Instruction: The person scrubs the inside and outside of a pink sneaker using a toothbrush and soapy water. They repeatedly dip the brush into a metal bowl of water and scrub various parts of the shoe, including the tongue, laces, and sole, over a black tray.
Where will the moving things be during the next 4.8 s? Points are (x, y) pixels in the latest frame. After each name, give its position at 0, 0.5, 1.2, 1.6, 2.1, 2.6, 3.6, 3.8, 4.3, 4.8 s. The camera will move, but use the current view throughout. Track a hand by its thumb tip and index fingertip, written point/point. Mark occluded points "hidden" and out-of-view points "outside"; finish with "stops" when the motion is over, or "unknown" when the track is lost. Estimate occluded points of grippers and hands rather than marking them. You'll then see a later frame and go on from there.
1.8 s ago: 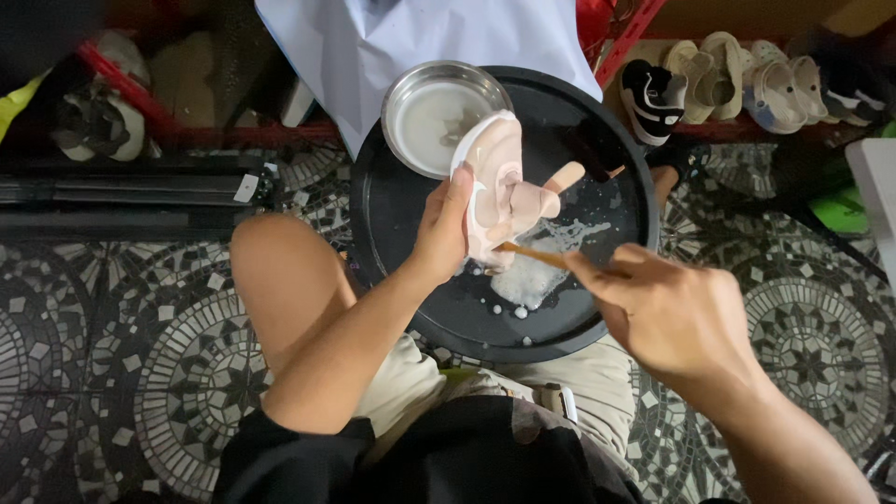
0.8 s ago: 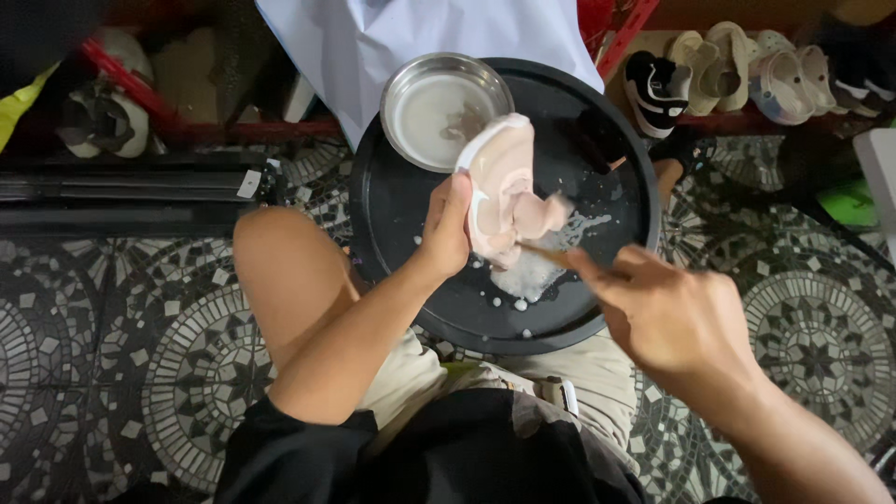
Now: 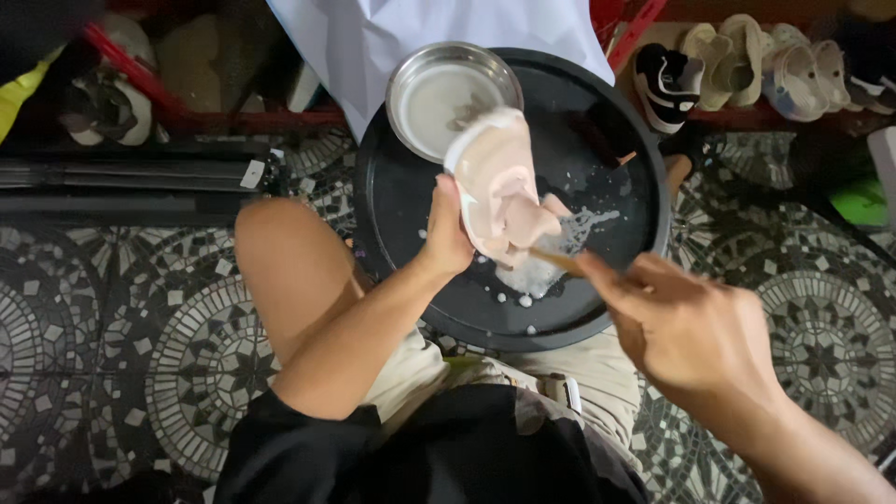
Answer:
small pink sneaker: (500, 189) (463, 171) (488, 189) (467, 178) (466, 200) (435, 195) (425, 220) (448, 225) (451, 204) (484, 189)
orange toothbrush: (577, 267) (549, 267) (555, 294) (557, 276) (545, 300) (557, 278) (532, 288) (536, 293) (549, 302) (549, 277)
left hand: (439, 182)/(498, 146) (405, 164)/(485, 140) (423, 186)/(489, 150) (402, 186)/(460, 142) (395, 220)/(441, 161) (387, 226)/(436, 165) (388, 237)/(451, 164) (385, 234)/(459, 162) (378, 228)/(466, 168) (433, 211)/(508, 163)
right hand: (649, 289)/(582, 257) (592, 293)/(579, 269) (589, 333)/(568, 286) (584, 312)/(579, 283) (562, 330)/(546, 294) (587, 311)/(579, 294) (555, 328)/(547, 300) (552, 321)/(537, 290) (566, 331)/(553, 300) (559, 308)/(553, 274)

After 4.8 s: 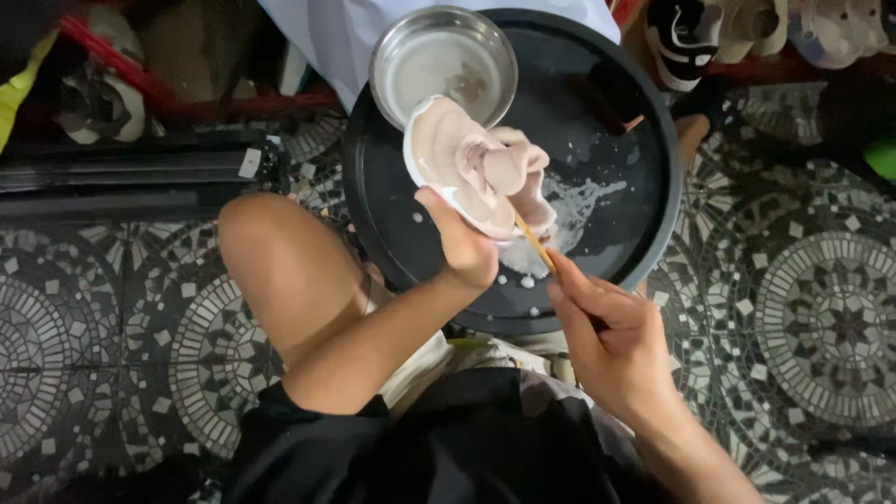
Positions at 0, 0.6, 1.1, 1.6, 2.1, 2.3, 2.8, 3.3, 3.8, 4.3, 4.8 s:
small pink sneaker: (473, 169) (495, 167) (484, 163) (527, 191) (533, 199) (524, 194) (525, 202) (479, 199) (464, 197) (484, 185) (538, 204)
orange toothbrush: (546, 259) (564, 284) (580, 292) (622, 263) (607, 281) (590, 294) (601, 284) (576, 295) (550, 305) (584, 295) (559, 311)
left hand: (420, 196)/(499, 139) (431, 177)/(491, 134) (420, 164)/(509, 201) (462, 171)/(554, 166) (472, 178)/(541, 151) (462, 180)/(518, 165) (460, 180)/(518, 170) (405, 186)/(511, 162) (402, 188)/(506, 174) (466, 191)/(543, 198) (488, 176)/(586, 233)
right hand: (557, 292)/(551, 256) (574, 313)/(567, 277) (606, 303)/(582, 288) (656, 272)/(632, 244) (655, 294)/(593, 262) (646, 336)/(601, 293) (652, 313)/(602, 272) (621, 338)/(588, 293) (605, 343)/(567, 308) (618, 299)/(626, 315) (588, 305)/(648, 365)

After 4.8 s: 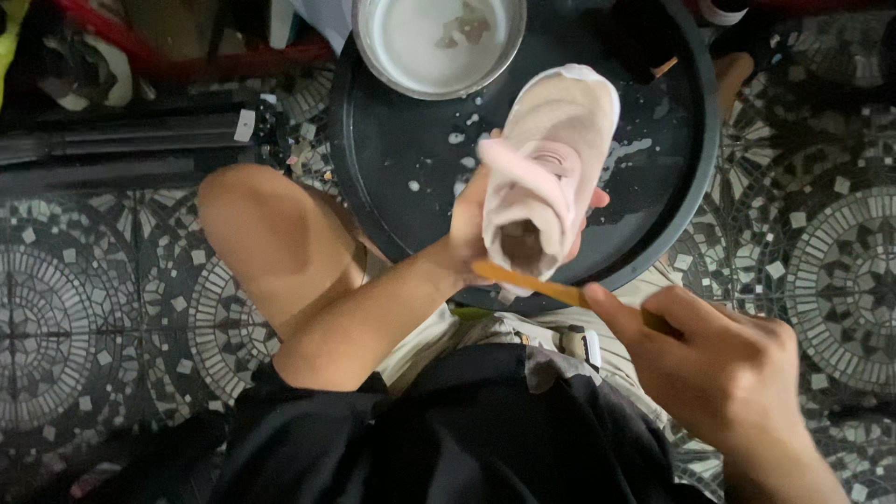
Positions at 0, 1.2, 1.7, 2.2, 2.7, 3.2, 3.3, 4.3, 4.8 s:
small pink sneaker: (546, 171) (496, 156) (476, 184) (440, 175) (465, 206) (462, 204) (463, 205) (486, 161) (524, 198)
orange toothbrush: (567, 294) (595, 294) (568, 291) (565, 301) (554, 294) (534, 304) (541, 306) (595, 291) (597, 277)
left hand: (489, 139)/(601, 204) (418, 135)/(520, 114) (404, 163)/(529, 158) (395, 149)/(519, 130) (385, 168)/(506, 145) (379, 175)/(500, 149) (377, 170)/(499, 145) (406, 156)/(510, 176) (429, 147)/(521, 110)
right hand: (600, 288)/(665, 356) (650, 311)/(617, 296) (594, 322)/(577, 285) (610, 344)/(590, 297) (582, 324)/(563, 288) (560, 342)/(542, 295) (565, 345)/(546, 300) (637, 314)/(619, 303) (611, 308)/(579, 276)

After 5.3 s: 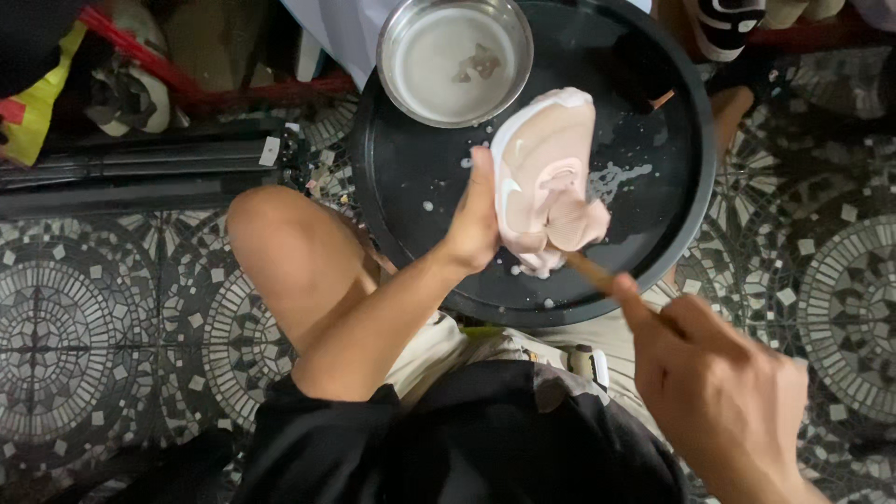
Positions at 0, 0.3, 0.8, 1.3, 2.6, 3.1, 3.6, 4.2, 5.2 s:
small pink sneaker: (546, 179) (538, 171) (537, 164) (364, 71) (352, 45) (359, 42) (371, 49) (372, 53) (318, 51)
orange toothbrush: (605, 280) (609, 271) (598, 244) (598, 137) (513, 56) (530, 40) (546, 46) (535, 57) (513, 39)
left hand: (476, 153)/(575, 161) (463, 149)/(579, 172) (464, 144)/(566, 165) (298, 96)/(355, 40) (366, 45)/(365, 48) (396, 53)/(365, 46) (366, 55)/(355, 34) (359, 52)/(362, 39) (283, 57)/(331, 35)
right hand: (643, 307)/(620, 287) (643, 303)/(623, 267) (626, 265)/(603, 244) (631, 166)/(621, 134) (534, 62)/(528, 53) (548, 64)/(559, 57) (569, 70)/(568, 60) (558, 71)/(548, 60) (526, 51)/(528, 51)

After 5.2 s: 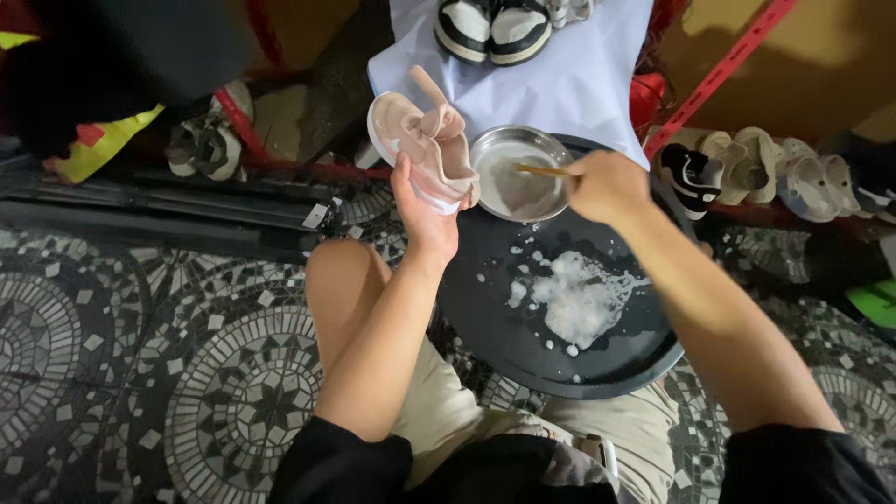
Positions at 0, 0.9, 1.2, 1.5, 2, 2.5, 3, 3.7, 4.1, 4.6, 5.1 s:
small pink sneaker: (423, 150) (423, 152) (431, 153) (440, 153) (468, 166) (478, 187) (485, 221) (493, 231) (495, 235) (501, 243) (482, 257)
orange toothbrush: (553, 172) (534, 184) (537, 178) (553, 171) (614, 163) (587, 246) (576, 288) (570, 304) (553, 315) (541, 333) (549, 339)
left hand: (402, 148)/(431, 141) (397, 153)/(428, 148) (401, 152)/(435, 156) (407, 157)/(444, 157) (427, 179)/(454, 146) (435, 198)/(502, 186) (428, 222)/(491, 213) (454, 233)/(511, 223) (477, 244)/(531, 234) (499, 265)/(549, 250) (521, 262)/(534, 243)
right hand: (564, 182)/(562, 182) (550, 187)/(548, 187) (558, 179)/(554, 183) (570, 173)/(564, 169) (634, 177)/(627, 159) (617, 252)/(604, 240) (599, 301)/(581, 278) (585, 327)/(579, 300) (568, 344)/(563, 316) (554, 368)/(555, 330) (563, 376)/(562, 340)

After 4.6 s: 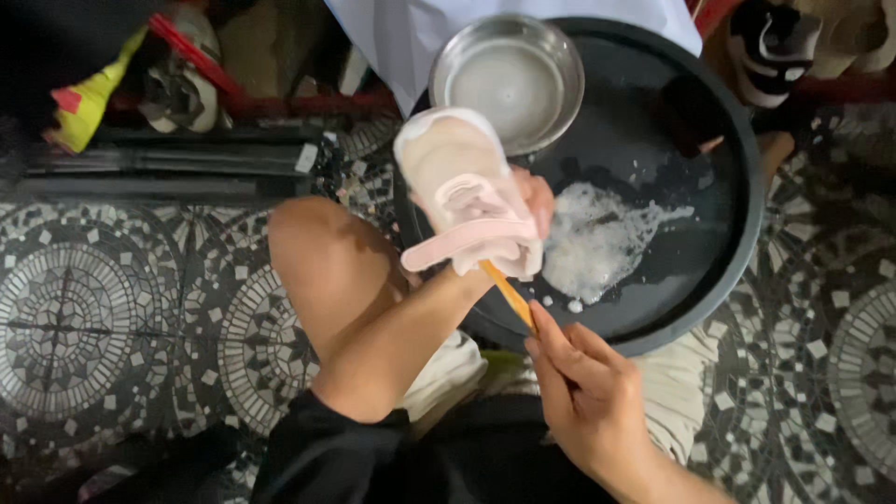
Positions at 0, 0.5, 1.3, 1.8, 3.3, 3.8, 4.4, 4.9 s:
small pink sneaker: (469, 193) (468, 200) (504, 199) (579, 197) (583, 208) (516, 187) (525, 198) (544, 202)
orange toothbrush: (519, 305) (530, 311) (548, 316) (597, 315) (605, 315) (627, 323) (637, 299) (657, 305)
left hand: (468, 222)/(533, 195) (517, 200)/(531, 176) (500, 193)/(570, 193) (520, 178)/(611, 198) (536, 179)/(584, 268) (465, 173)/(555, 238) (468, 188)/(572, 247) (470, 207)/(592, 245)
right hand: (535, 346)/(535, 302) (548, 354)/(544, 314) (592, 322)/(575, 321) (632, 304)/(639, 330) (649, 336)/(623, 309) (663, 349)/(649, 322) (664, 307)/(662, 298) (685, 302)/(675, 307)

